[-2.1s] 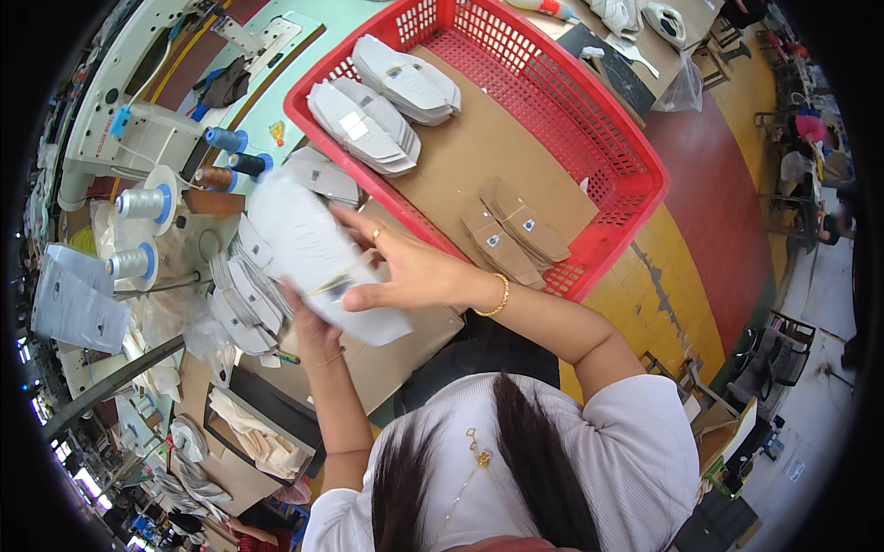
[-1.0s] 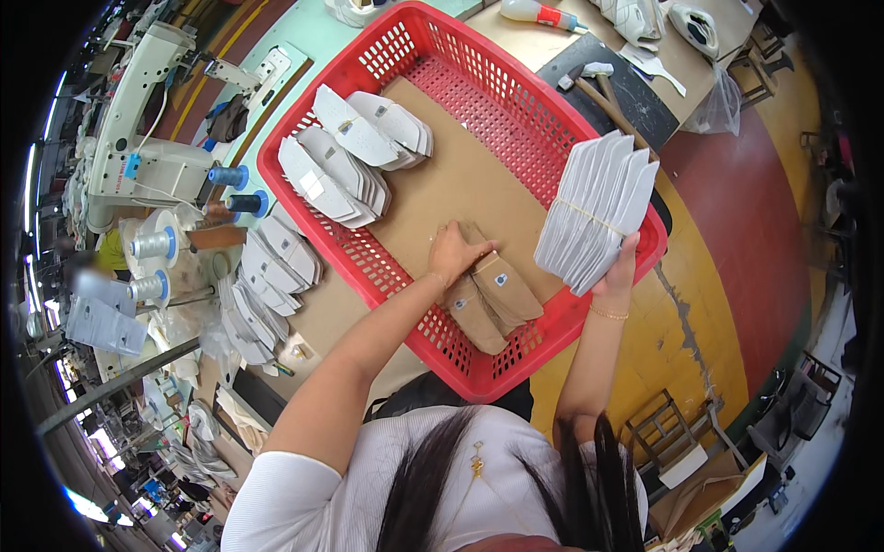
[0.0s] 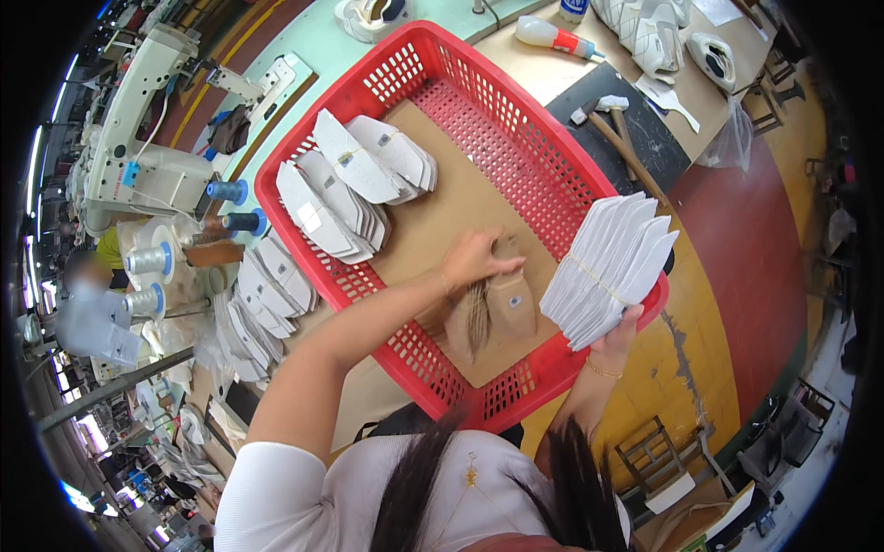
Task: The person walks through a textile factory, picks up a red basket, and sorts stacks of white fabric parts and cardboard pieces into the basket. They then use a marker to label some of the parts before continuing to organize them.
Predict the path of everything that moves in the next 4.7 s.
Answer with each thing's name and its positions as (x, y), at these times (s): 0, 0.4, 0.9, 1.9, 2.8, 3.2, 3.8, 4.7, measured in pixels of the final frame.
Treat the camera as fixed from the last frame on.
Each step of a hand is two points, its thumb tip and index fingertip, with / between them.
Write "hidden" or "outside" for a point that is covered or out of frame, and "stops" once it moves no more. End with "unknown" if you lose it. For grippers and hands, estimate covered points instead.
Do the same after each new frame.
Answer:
brown cardboard piece bundle: (493, 301) (471, 144) (450, 131) (446, 121) stops
white fabric parts bundle: (608, 270) (599, 278) (592, 280) (513, 287) (501, 301) (512, 309) (466, 228) (464, 201)
left hand: (517, 256)/(499, 236) (473, 89)/(446, 87) (443, 78)/(419, 74) (451, 190)/(465, 129) (339, 366)/(313, 330) (332, 375)/(310, 348) (319, 396)/(299, 377) (252, 315)/(240, 320)
right hand: (638, 312)/(613, 262) (624, 318)/(607, 273) (617, 318)/(598, 273) (518, 295)/(509, 273) (496, 300)/(500, 288) (517, 304)/(514, 305) (455, 218)/(463, 220) (447, 204)/(454, 210)

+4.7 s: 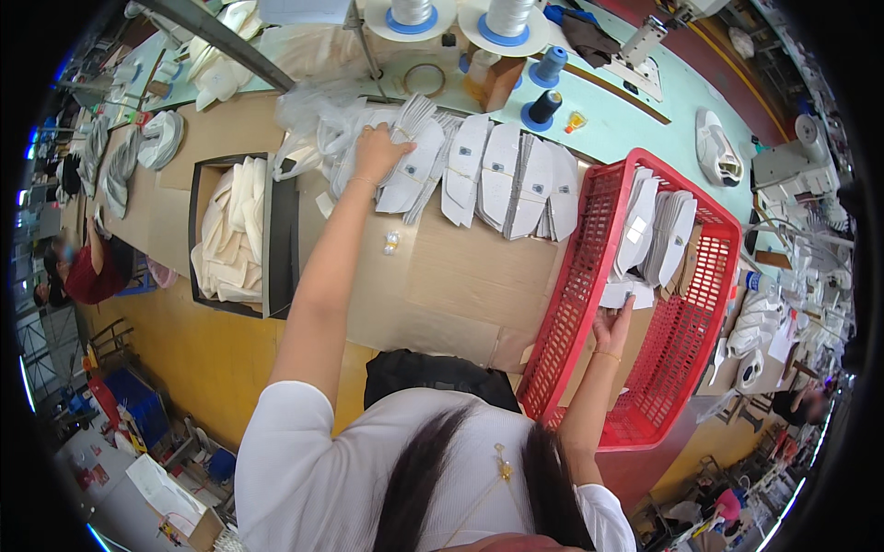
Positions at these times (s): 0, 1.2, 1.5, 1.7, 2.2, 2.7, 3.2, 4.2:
white fabric parts bundle: (367, 149) (526, 339) (657, 356) (619, 342) (608, 314) (613, 316) (613, 316) (581, 291)
white fabric parts bundle: hidden (365, 157) (365, 157) (359, 154) (363, 152) (331, 173) (537, 317) (630, 390)
left hand: (412, 146)/(383, 128) (472, 314)/(508, 291) (347, 155)/(320, 141) (351, 157)/(328, 141) (355, 157)/(333, 136) (313, 175)/(317, 162) (516, 318)/(516, 276) (592, 298)/(608, 283)
right hand: (637, 294)/(617, 288) (546, 330)/(523, 306) (650, 360)/(644, 333) (615, 335)/(615, 325) (595, 303)/(596, 303) (616, 313)/(621, 317) (519, 335)/(546, 297) (649, 397)/(644, 381)

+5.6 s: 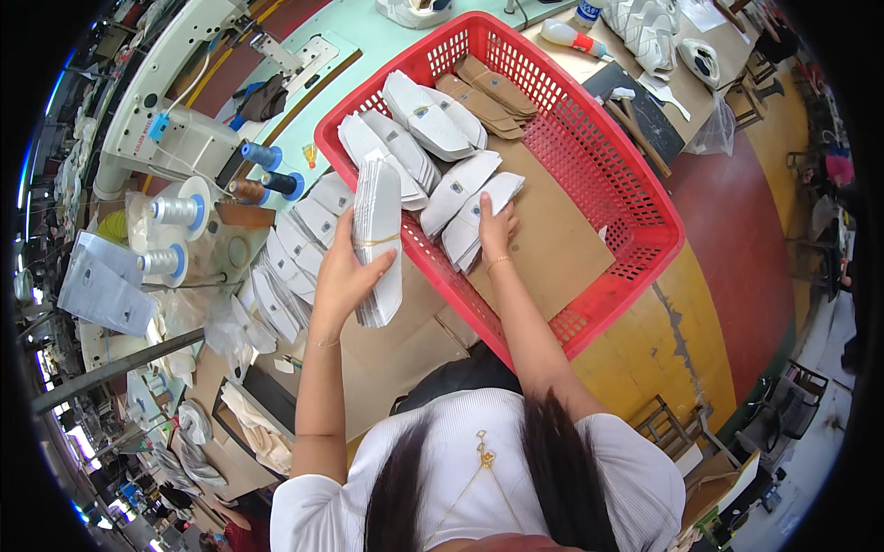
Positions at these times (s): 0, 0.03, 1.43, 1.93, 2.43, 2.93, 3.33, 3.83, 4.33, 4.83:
white fabric parts bundle: (377, 237) (381, 235) (487, 247) (458, 256) (458, 256) (458, 256) (458, 256) (458, 256) hidden hidden
white fabric parts bundle: (244, 331) (244, 331) (244, 331) (257, 318) (258, 346) (528, 235) (524, 234) (514, 233) (495, 244) (495, 244)
white fabric parts bundle: (271, 298) (271, 298) (271, 298) (271, 298) (271, 298) (271, 298) (273, 282) (265, 307) (407, 319) (568, 284)
left hand: (390, 254)/(354, 208) (394, 249)/(358, 202) (282, 347)/(273, 342) (271, 315)/(257, 318) (268, 357)/(285, 319) (347, 293)/(318, 270) (293, 284)/(261, 292) (277, 299)/(267, 298) (383, 344)/(369, 299) (337, 278)/(301, 255)
right hand: (481, 194)/(512, 199) (482, 193)/(513, 197) (524, 219)/(524, 221) (547, 223)/(560, 217) (453, 229)/(454, 202) (547, 218)/(540, 201) (538, 218)/(540, 212) (523, 227)/(536, 217) (470, 234)/(420, 261) (581, 261)/(559, 247)

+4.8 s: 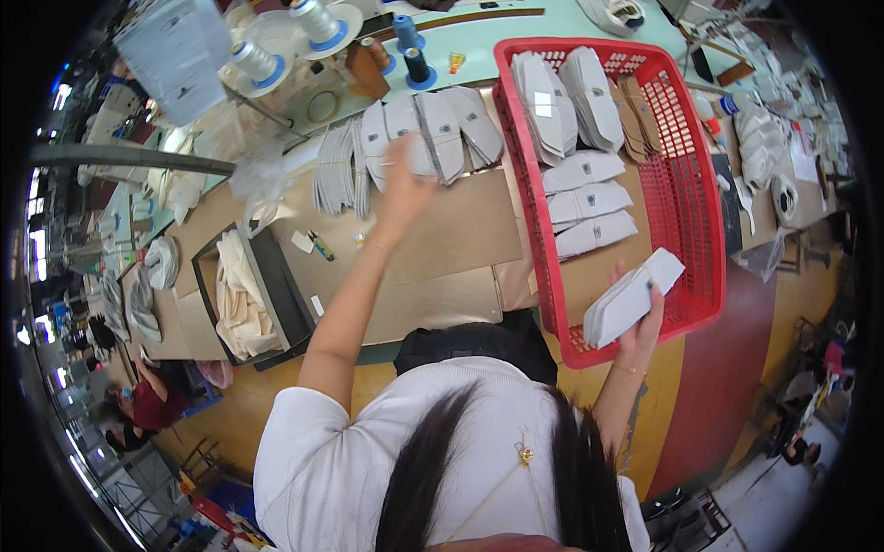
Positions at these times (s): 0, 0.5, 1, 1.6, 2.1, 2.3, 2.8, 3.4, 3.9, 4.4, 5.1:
white fabric parts bundle: (633, 297) (590, 267) (583, 262) (619, 262) (619, 262) hidden hidden hidden hidden hidden hidden
white fabric parts bundle: (334, 170) (334, 167) (320, 200) (565, 297) (632, 269) (596, 268) (590, 263) (600, 257) stops
white fabric parts bundle: (359, 172) (359, 172) (359, 172) (359, 172) (359, 172) (359, 172) (345, 159) (323, 162) (413, 168) (608, 280) (636, 297)
left hand: (430, 183)/(407, 141) (363, 179)/(346, 165) (328, 206)/(323, 200) (540, 284)/(556, 260) (335, 170)/(300, 152) (337, 171)/(291, 152) (334, 178)/(305, 145) (317, 165)/(294, 143) (373, 183)/(335, 128) (534, 253)/(530, 173) (616, 254)/(614, 234)
right hand: (652, 283)/(634, 265) (606, 258)/(606, 254) (593, 252)/(603, 253) (548, 312)/(555, 253) (632, 272)/(630, 267) (605, 268)/(602, 268) (594, 268)/(605, 269) (619, 272)/(642, 275) (439, 233)/(478, 166) (635, 241)/(598, 208) (647, 289)/(643, 269)

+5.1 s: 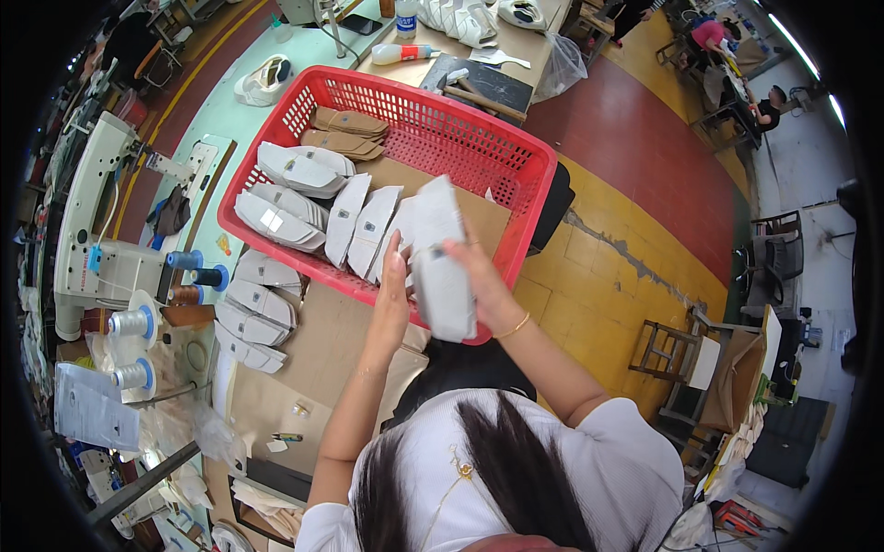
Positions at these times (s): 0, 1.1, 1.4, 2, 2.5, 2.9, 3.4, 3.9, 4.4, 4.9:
white fabric parts bundle: (442, 258) (473, 256) (474, 258) (454, 250) (454, 250) (454, 250) (457, 242) stops
white fabric parts bundle: (249, 348) (249, 348) (248, 344) (262, 400) (431, 251) (487, 246) (478, 268) (486, 274) (482, 282) (478, 275)
left hand: (383, 260)/(390, 238) (245, 365)/(245, 367) (248, 338)/(255, 341) (259, 396)/(258, 390) (401, 285)/(377, 259) (443, 291)/(456, 238) (440, 285)/(449, 241) (460, 283)/(467, 257) (457, 288)/(469, 250) (456, 285)/(470, 260)
right hand: (446, 241)/(443, 225) (463, 225)/(483, 235) (466, 229)/(494, 224) (346, 304)/(342, 276) (415, 197)/(426, 167) (485, 201)/(495, 196) (481, 229)/(479, 227) (491, 258)/(489, 229) (496, 261)/(485, 239) (477, 292)/(469, 281)

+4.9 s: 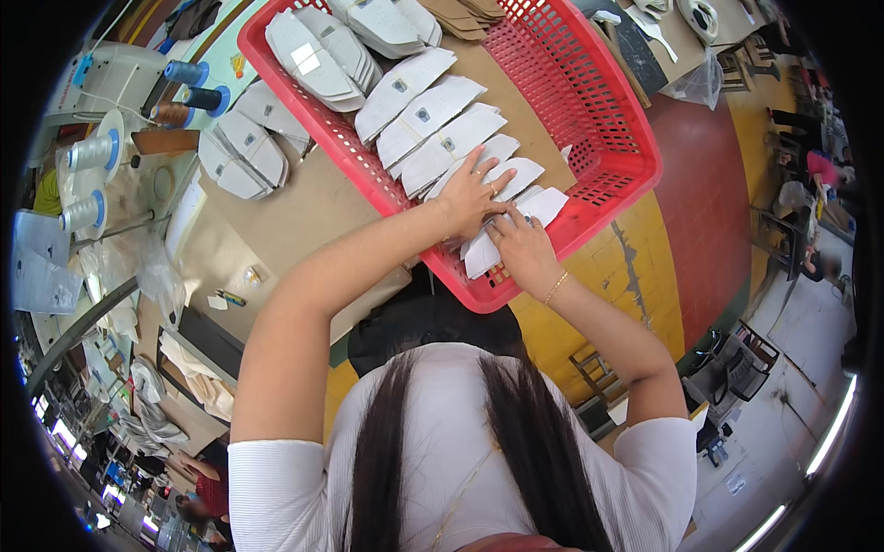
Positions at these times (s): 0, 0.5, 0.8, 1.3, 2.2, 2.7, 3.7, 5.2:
white fabric parts bundle: (512, 178) (511, 179) (513, 174) (457, 210) stops
white fabric parts bundle: (232, 164) (232, 164) (232, 164) (234, 165) (250, 170) (222, 244) (382, 210) (444, 149)
white fabric parts bundle: (276, 113) (276, 113) (276, 113) (276, 113) (287, 120) (292, 144) hidden (402, 168)
left hand: (482, 222)/(509, 204) (477, 217)/(508, 205) (486, 219)/(514, 201) (232, 172)/(215, 183) (245, 162)/(240, 170) (208, 248)/(213, 241) (368, 243)/(347, 171) (280, 129)/(259, 148)
right hand: (501, 244)/(499, 228) (512, 248)/(512, 237) (509, 242)/(503, 242) (419, 203)/(426, 195) (271, 129)/(313, 96) (304, 163)/(328, 118) (357, 227)/(376, 91) (454, 156)/(467, 115)

